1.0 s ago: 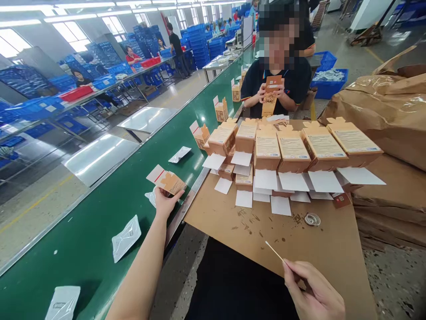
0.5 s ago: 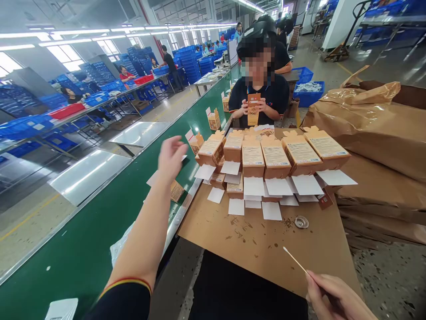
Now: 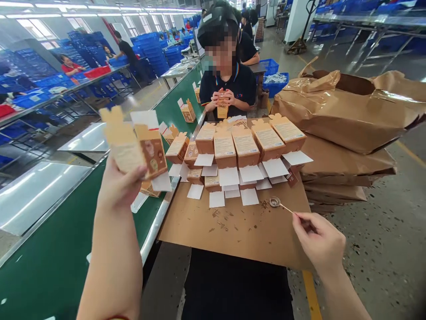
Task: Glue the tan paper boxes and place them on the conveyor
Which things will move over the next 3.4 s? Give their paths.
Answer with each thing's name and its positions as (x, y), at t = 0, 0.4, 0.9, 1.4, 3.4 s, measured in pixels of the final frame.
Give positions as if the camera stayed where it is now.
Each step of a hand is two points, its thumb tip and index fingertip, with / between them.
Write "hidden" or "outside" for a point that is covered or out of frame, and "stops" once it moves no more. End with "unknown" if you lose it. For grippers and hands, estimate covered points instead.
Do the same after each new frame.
cotton glue swab: (286, 208) (275, 204) (209, 237) (221, 248) (283, 206)
tan paper box: (182, 181) (182, 212) (187, 209) (193, 221) (149, 193)
tan paper box: hidden hidden (166, 139) (166, 139) (136, 160)
right hand: (295, 215)/(292, 219) (278, 210)/(278, 214) (212, 234)/(209, 245) (230, 252)/(225, 260) (293, 212)/(291, 217)

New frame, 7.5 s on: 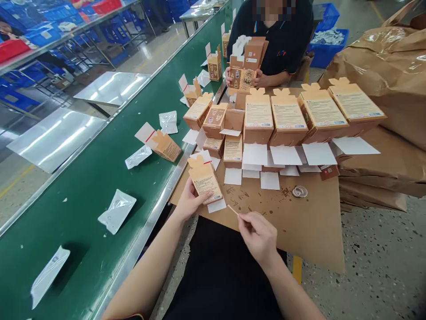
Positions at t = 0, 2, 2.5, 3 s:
cotton glue swab: (234, 212) (255, 227) (262, 222) (321, 210)
tan paper box: (205, 180) (144, 168) (172, 99) (172, 99)
left hand: (212, 192)/(203, 175) (158, 184)/(130, 180) (227, 121)/(212, 106) unknown
right hand: (243, 216)/(238, 221) (267, 238)/(261, 242) (272, 234)/(268, 237) (327, 221)/(322, 227)

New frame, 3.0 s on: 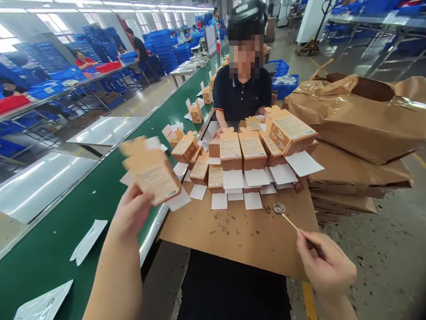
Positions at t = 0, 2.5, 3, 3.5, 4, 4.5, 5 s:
cotton glue swab: (291, 223) (226, 258) (252, 250) (280, 241) (286, 215) (243, 235) (213, 246)
tan paper box: hidden (119, 213) (142, 179) stops
tan paper box: (186, 148) (186, 148) (186, 148) (172, 146) (174, 229) (188, 215) (193, 215)
right hand: (297, 232)/(295, 238) (239, 264)/(232, 271) unknown

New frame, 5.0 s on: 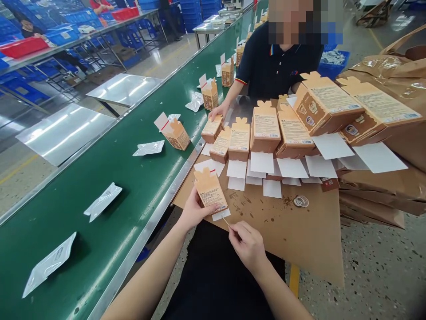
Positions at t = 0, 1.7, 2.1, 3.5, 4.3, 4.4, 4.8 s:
cotton glue swab: (227, 223) (302, 229) (324, 213) (241, 225) (249, 238) (245, 236) (267, 238)
tan paper box: (210, 190) (207, 95) stops
tan paper box: (212, 128) (212, 128) (218, 136) hidden (153, 175) (148, 166) (186, 119)
left hand: (220, 206)/(209, 187) (222, 128)/(218, 134) (209, 139)/(209, 141) unknown
right hand: (235, 226)/(229, 235) (312, 243)/(309, 249) (334, 224)/(326, 227) (249, 233)/(242, 236) (260, 247)/(256, 252) (256, 245)/(251, 250) (276, 247)/(273, 252)

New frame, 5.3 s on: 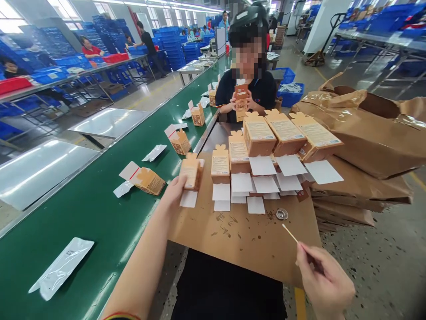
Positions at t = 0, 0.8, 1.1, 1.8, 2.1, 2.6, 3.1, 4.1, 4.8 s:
cotton glue swab: (291, 235) (218, 245) (215, 245) (230, 262) (230, 261) (244, 257) (255, 252) (218, 248) (226, 253)
tan paper box: (190, 172) (194, 212) (192, 215) (185, 223) (136, 212) (166, 149) stops
tan paper box: hidden hidden hidden (215, 150) (215, 150) (215, 150) (216, 150) (191, 212) (191, 224)
left hand: (189, 174)/(188, 178) (201, 221)/(195, 209) (202, 227)/(193, 212) (196, 232)/(181, 219) (157, 215)/(133, 207) (143, 208)/(111, 207) (220, 148)/(218, 153) (201, 223)/(192, 210) (205, 236)/(185, 223)
right hand: (297, 245)/(296, 250) (226, 249)/(220, 257) (222, 248)/(217, 258) (240, 270)/(235, 277) (241, 268)/(237, 276) (254, 267)/(250, 272) (266, 264)/(262, 270) (225, 251)/(219, 260) (236, 258)/(231, 266)

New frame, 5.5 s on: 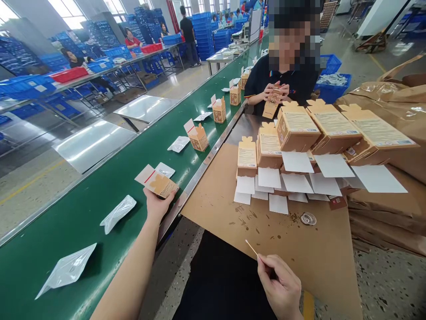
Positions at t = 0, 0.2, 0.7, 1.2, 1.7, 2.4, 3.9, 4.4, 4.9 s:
cotton glue swab: (252, 248) (260, 246) (272, 242) (308, 234) (304, 228) (233, 233) (276, 245) (289, 251) (314, 223)
tan paper box: (160, 185) (164, 179) (217, 125) stops
tan paper box: (247, 156) (247, 156) (247, 155) (204, 191) (212, 195) (211, 198) (179, 167) stops
tan paper box: hidden hidden (234, 149) (234, 149) (234, 149) (234, 149) (234, 149) (226, 175) (217, 203)
left hand: (175, 190)/(153, 188) (173, 192)/(148, 188) (245, 156)/(242, 159) (205, 200)/(205, 188) (216, 207)/(211, 196) (218, 212)/(209, 198) (202, 181)/(189, 173) unknown
right hand: (262, 258)/(257, 263) (271, 258)/(267, 263) (283, 254)/(279, 259) (316, 246)/(313, 251) (307, 237)/(304, 239) (240, 237)/(233, 244) (287, 258)/(283, 265) (301, 266)/(298, 273) (323, 225)/(319, 231)

